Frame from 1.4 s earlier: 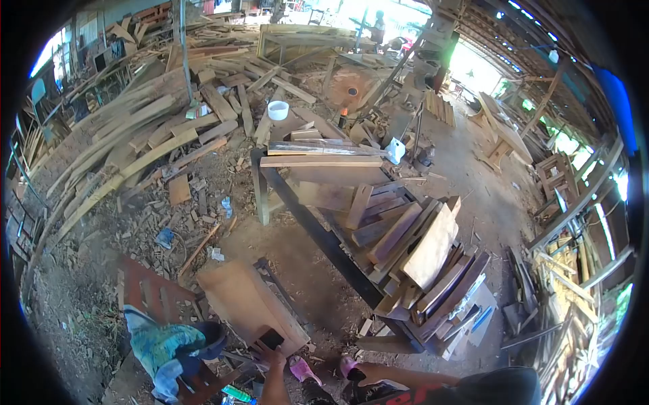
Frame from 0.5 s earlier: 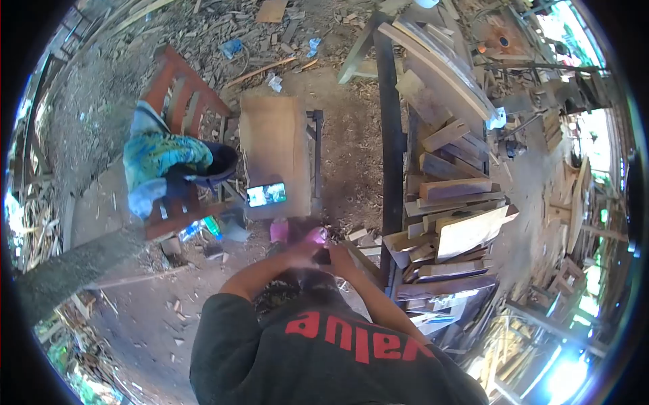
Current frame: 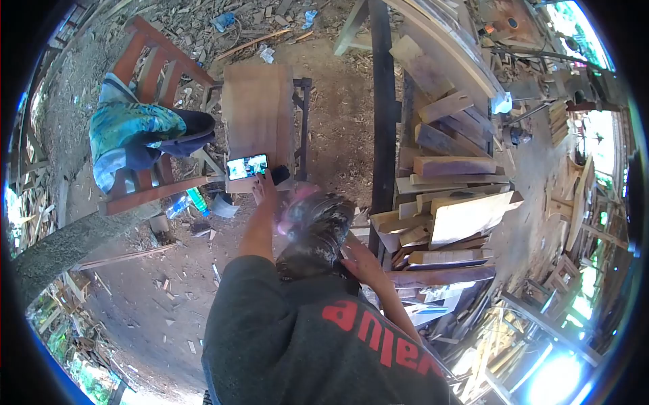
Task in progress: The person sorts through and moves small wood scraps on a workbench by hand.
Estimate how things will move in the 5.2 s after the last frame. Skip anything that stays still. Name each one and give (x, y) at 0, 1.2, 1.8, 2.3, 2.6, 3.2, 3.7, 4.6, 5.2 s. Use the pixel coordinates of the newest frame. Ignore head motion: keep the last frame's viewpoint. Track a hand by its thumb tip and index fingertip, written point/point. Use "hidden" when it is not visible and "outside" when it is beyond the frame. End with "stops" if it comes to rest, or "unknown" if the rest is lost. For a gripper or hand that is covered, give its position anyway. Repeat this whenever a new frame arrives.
left hand: (273, 188)/(266, 171) outside unknown
right hand: (342, 262)/(348, 243) (448, 112)/(452, 113) (456, 120)/(458, 124) (484, 177)/(484, 178) (480, 232)/(481, 233) (447, 288)/(447, 292) (440, 292)/(434, 301) (440, 294)/(438, 298) (442, 287)/(443, 298)

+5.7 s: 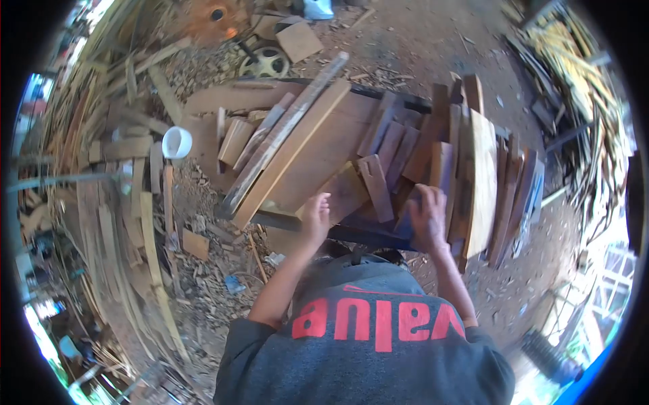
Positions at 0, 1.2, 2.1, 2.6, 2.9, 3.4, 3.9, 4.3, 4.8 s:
short wood block with a slot: (375, 187) (386, 200) (378, 180) (399, 155) stops
flat rectangular wood offcut: (342, 192) (308, 173) stops
wide pale wooden plank: (482, 183) (482, 183) (482, 183) (482, 183) (482, 183) (482, 183) (510, 184) stops
left hand: (325, 208)/(327, 194) (318, 199)/(312, 167) (385, 187)/(376, 173) (396, 160)/(384, 153) (388, 166)/(380, 161) (376, 190)/(370, 187) (394, 201)/(387, 196) (435, 208)/(434, 204) (474, 242)/(491, 231)
right hand: (412, 203)/(421, 186) (379, 210)/(399, 196) (433, 217)/(453, 205) (430, 219)/(455, 209) (430, 220)/(451, 209) (465, 234)/(490, 222) (506, 236)/(511, 228) stops

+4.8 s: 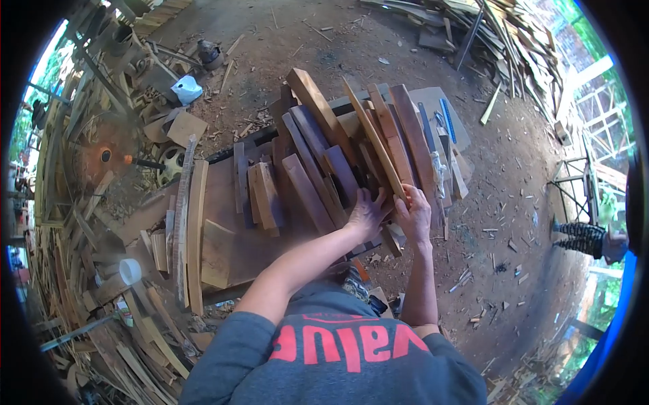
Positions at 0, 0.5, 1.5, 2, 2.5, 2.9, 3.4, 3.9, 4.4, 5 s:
short wood block with a slot: (268, 195) (268, 195) (268, 195) (266, 196) (266, 222) (257, 218) (257, 233) (257, 229) (256, 216) (249, 219)
wide pale wooden plank: (377, 139) (368, 148) (286, 184) stops
wooden-handled chisel: hidden hidden (209, 265) (217, 264) (220, 252) (219, 244) (231, 237) (221, 238) (225, 231) (219, 241)
left hand: (381, 222)/(392, 200) (382, 212)/(391, 200) (220, 251)/(210, 260) (225, 255)/(211, 259) (225, 249)/(214, 245) (226, 243)/(215, 240) (235, 235)/(225, 234) (224, 235)/(216, 235) (232, 231)/(221, 230) (221, 234)/(214, 236)
right hand: (399, 198)/(404, 187) (400, 193)/(398, 189) (279, 220)/(283, 207) (260, 206)/(270, 199) (264, 235)/(265, 235) (235, 247)/(253, 214) (248, 262)/(253, 234) (242, 256)/(250, 226) (234, 249)/(247, 215) (249, 250)/(249, 228)

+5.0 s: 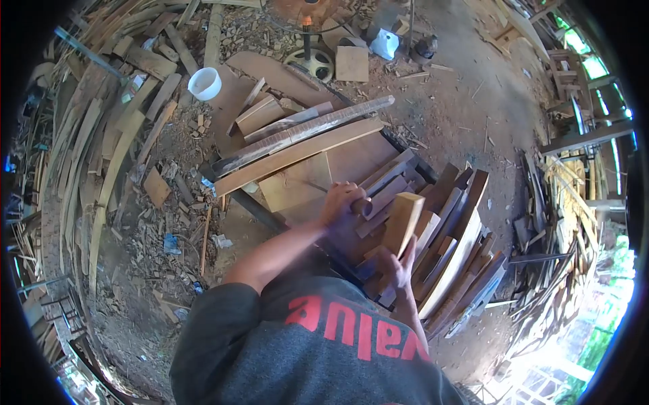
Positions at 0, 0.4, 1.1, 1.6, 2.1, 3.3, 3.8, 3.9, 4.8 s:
short wood block with a slot: (401, 229) (391, 222) (418, 190) (362, 190) (328, 197) (283, 123) (265, 94) (268, 129) (334, 190)
wooden-handled chisel: (359, 207) (339, 194) (338, 178) (331, 173) (336, 219) (278, 144) (279, 139) (276, 146) (258, 189)
left hand: (366, 205)/(363, 200) (347, 188)/(339, 186) (342, 175)/(338, 171) (337, 168)/(330, 165) (343, 220)/(338, 215) (298, 138)/(296, 132) (301, 140)/(299, 127) (299, 141)/(294, 125) (268, 201)/(258, 193)
right hand: (386, 251)/(396, 236) (381, 243)/(390, 229) (389, 211)/(389, 197) (364, 213)/(366, 199) (334, 229)/(344, 216) (305, 157)/(314, 128) (274, 142)/(295, 115) (281, 152)/(299, 123) (330, 201)/(341, 196)

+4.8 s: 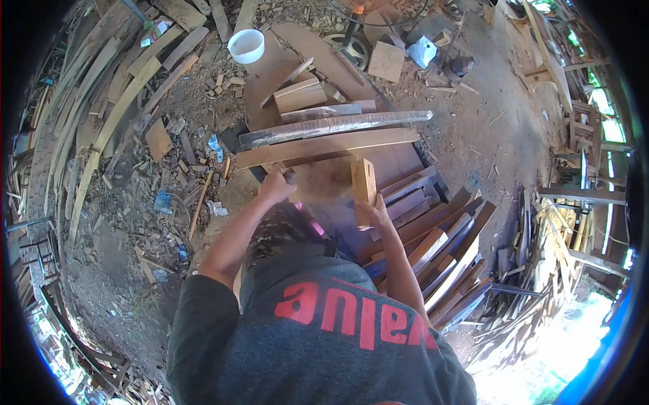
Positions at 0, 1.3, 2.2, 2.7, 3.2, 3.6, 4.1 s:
short wood block with a slot: (364, 191) (365, 226) (350, 223) (355, 216) (334, 218) (331, 221) (351, 223)
wooden-handled chisel: (284, 172) (237, 149) (265, 155) (271, 92) (289, 103) (295, 112) (307, 126)
long tan wooden beam: (327, 147) (334, 143) (340, 144) (357, 155) (357, 155) (359, 152) (366, 150)
long grey weathered beam: (334, 128) (338, 123) (348, 128) (365, 133) (365, 133) (368, 132) (364, 139)
medium brown wood slat: (328, 110) (328, 110) (328, 110) (328, 110) (328, 110) (333, 121) (337, 123)
short thick wood block: (300, 95) (300, 95) (300, 95) (300, 95) (307, 101) (312, 105) (314, 110)
thin small wood board: (288, 81) (288, 81) (288, 81) (288, 81) (307, 83) (315, 87) (310, 94)
left hand: (293, 186)/(282, 175) (247, 166)/(241, 138) (258, 173)/(269, 145) (274, 104)/(275, 84) (287, 115)/(296, 86) (292, 123)/(301, 94) (302, 139)/(311, 116)
right hand: (358, 201)/(366, 198) (356, 237)/(366, 235) (339, 227)/(346, 232) (340, 222)/(352, 225) (329, 220)/(323, 217) (318, 230)/(324, 227) (333, 237)/(349, 226)

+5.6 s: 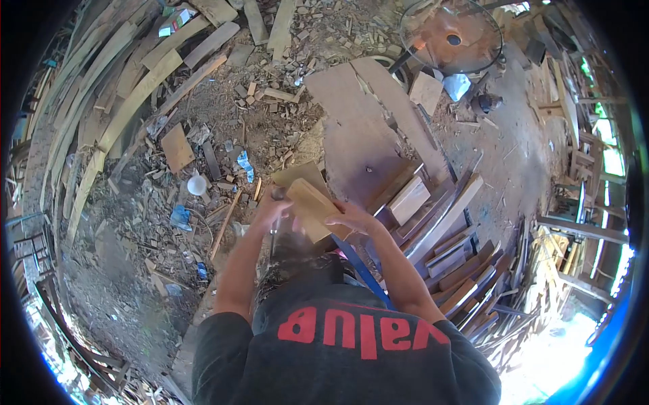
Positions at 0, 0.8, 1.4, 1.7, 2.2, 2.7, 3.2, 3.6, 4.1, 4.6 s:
short wood block with a slot: (320, 209) (360, 195) (321, 133) (341, 95) (307, 171) (342, 220) (338, 216) (341, 215) (421, 136) (259, 174)
flat rectangular wood offcut: (303, 193) (313, 208) stops
wooden-handled chisel: (276, 197) (279, 168) (296, 172) (301, 169) (295, 178) (312, 206) (279, 177) (308, 203) (300, 178) (288, 176)
left hand: (293, 201)/(286, 192) (306, 163)/(296, 168) (317, 171)/(308, 175) (321, 171)/(314, 170) (321, 168)/(313, 172) (333, 200)/(321, 203) (313, 174)/(307, 182) (337, 201)/(325, 203) (324, 179)/(315, 180) (305, 167)/(300, 155)
right hand: (328, 225)/(326, 208) (363, 220)/(368, 201) (328, 186)/(363, 134) (305, 196)/(337, 147) (330, 209)/(347, 177) (339, 242)/(356, 225) (341, 242)/(356, 227) (339, 244)/(356, 226) (368, 215)/(405, 160) (293, 233)/(329, 176)

